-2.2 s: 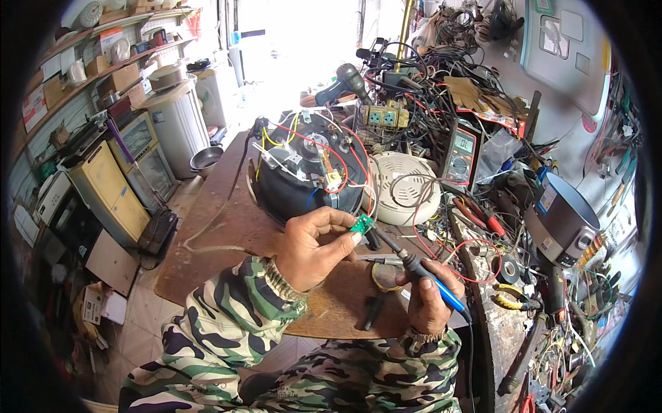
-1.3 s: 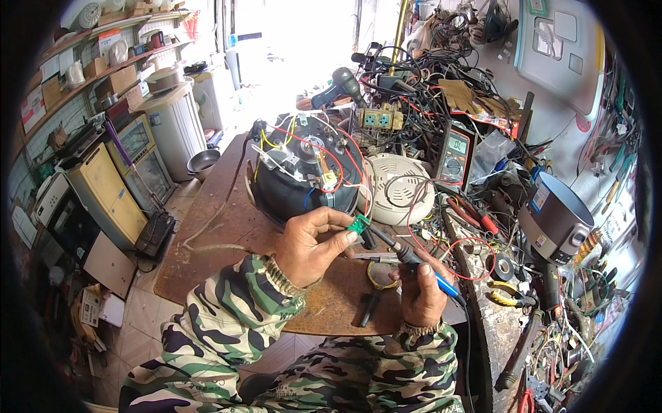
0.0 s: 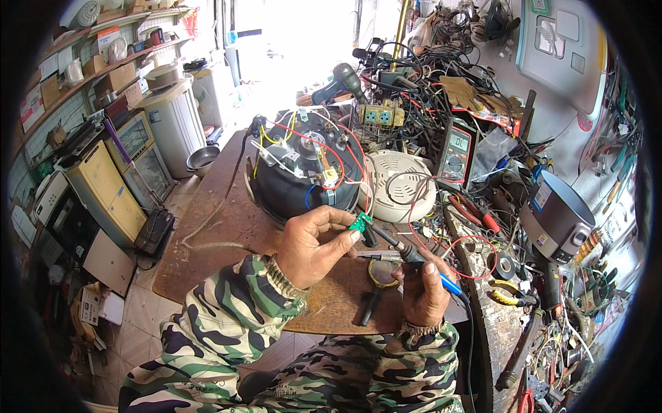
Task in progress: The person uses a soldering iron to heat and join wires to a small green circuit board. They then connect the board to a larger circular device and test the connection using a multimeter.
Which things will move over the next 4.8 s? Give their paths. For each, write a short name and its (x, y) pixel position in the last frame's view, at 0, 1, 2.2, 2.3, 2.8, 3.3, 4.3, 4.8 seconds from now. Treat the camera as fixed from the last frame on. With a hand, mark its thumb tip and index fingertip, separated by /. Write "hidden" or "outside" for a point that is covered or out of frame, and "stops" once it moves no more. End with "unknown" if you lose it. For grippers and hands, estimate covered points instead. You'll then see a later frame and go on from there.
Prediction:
blue-handled soldering iron: (416, 257) (379, 273) (404, 262) (403, 263) (388, 270) (381, 266) (388, 271) (391, 269)
right hand: (433, 264)/(420, 250) (376, 287)/(381, 275) (413, 273)/(408, 252) (408, 275)/(406, 253) (386, 285)/(396, 265) (379, 278)/(386, 264) (381, 287)/(394, 268) (390, 287)/(400, 263)

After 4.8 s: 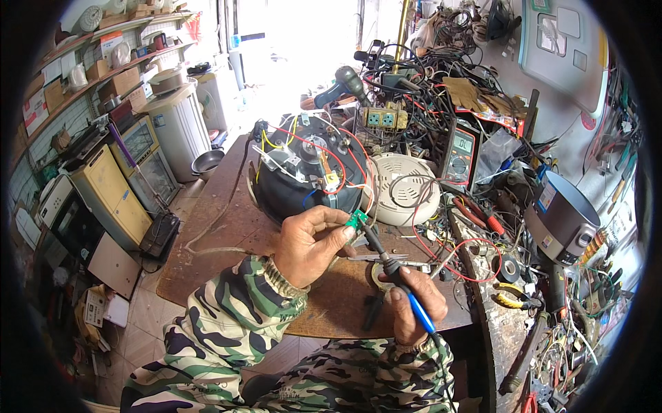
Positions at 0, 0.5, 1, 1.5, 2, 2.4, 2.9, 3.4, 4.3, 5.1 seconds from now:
blue-handled soldering iron: (394, 273) (386, 273) (395, 274) (398, 272) (384, 276) (389, 275) (389, 275) (421, 261) (393, 272) (395, 270)
right hand: (393, 291)/(403, 267) (381, 291)/(392, 273) (394, 295)/(403, 269) (397, 290)/(405, 267) (378, 294)/(390, 274) (386, 293)/(396, 271) (383, 291)/(397, 270) (412, 273)/(422, 260) (387, 289)/(396, 273) (389, 289)/(401, 268)

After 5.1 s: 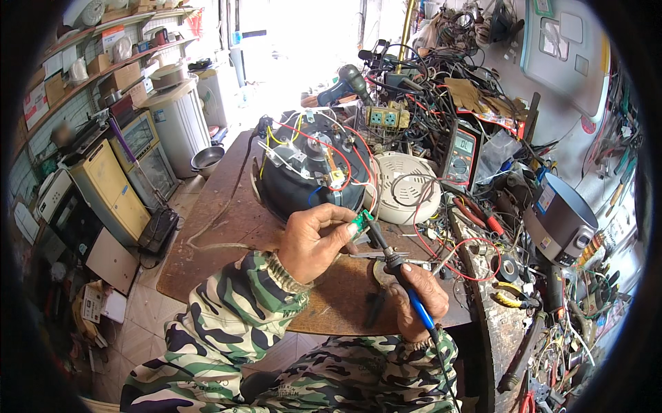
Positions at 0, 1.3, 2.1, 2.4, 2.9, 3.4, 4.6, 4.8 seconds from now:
small green circuit board: (362, 220) (365, 222) (365, 228) (365, 227) (365, 225) (365, 226) (368, 235) (366, 238)
blue-handled soldering iron: (397, 267) (411, 269) (414, 271) (413, 270) (412, 271) (412, 271) (437, 240) (432, 237)
right hand: (391, 286)/(404, 266) (412, 286)/(415, 259) (417, 287)/(420, 260) (417, 287)/(421, 261) (415, 288)/(417, 264) (416, 288)/(418, 264) (451, 228)/(436, 234) (448, 228)/(434, 231)

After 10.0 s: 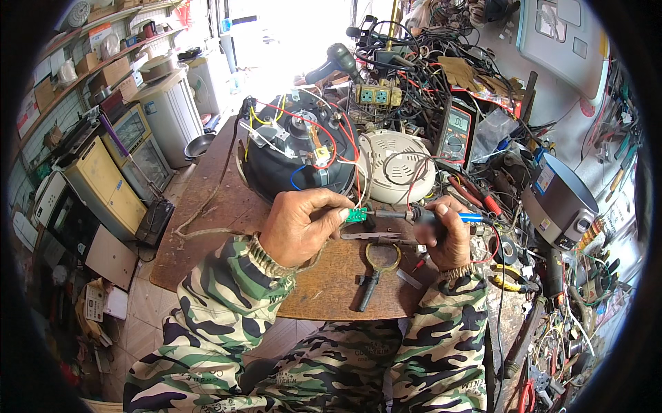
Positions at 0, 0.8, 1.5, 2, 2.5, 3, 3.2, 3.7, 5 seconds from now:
right hand: (443, 206)/(430, 213) (435, 203)/(427, 209) (435, 205)/(426, 206) (435, 204)/(423, 209) (432, 206)/(425, 208) (451, 206)/(441, 208) (445, 208)/(434, 211) (442, 206)/(429, 213) (429, 199)/(421, 204)

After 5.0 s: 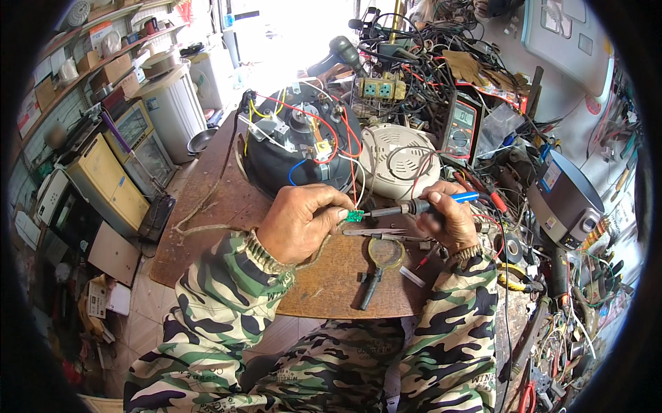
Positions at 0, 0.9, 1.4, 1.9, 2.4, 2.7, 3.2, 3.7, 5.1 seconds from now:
blue-handled soldering iron: (422, 205) (424, 208) (421, 204) (430, 202) (434, 256) (418, 264) (418, 273) (386, 269) (359, 273)
left hand: (344, 212)/(348, 209) (342, 211)/(347, 207) (342, 214)/(347, 210) (344, 212)/(350, 206) (347, 225)/(356, 217) (347, 227)/(354, 218) (353, 225)/(356, 215) (347, 205)/(347, 202) (352, 210)/(352, 208)
right hand: (434, 194)/(425, 200) (437, 195)/(429, 204) (434, 191)/(426, 198) (447, 189)/(434, 196) (440, 268)/(443, 249) (422, 280)/(429, 260) (421, 283)/(426, 265) (364, 287)/(382, 272) (348, 285)/(352, 269)

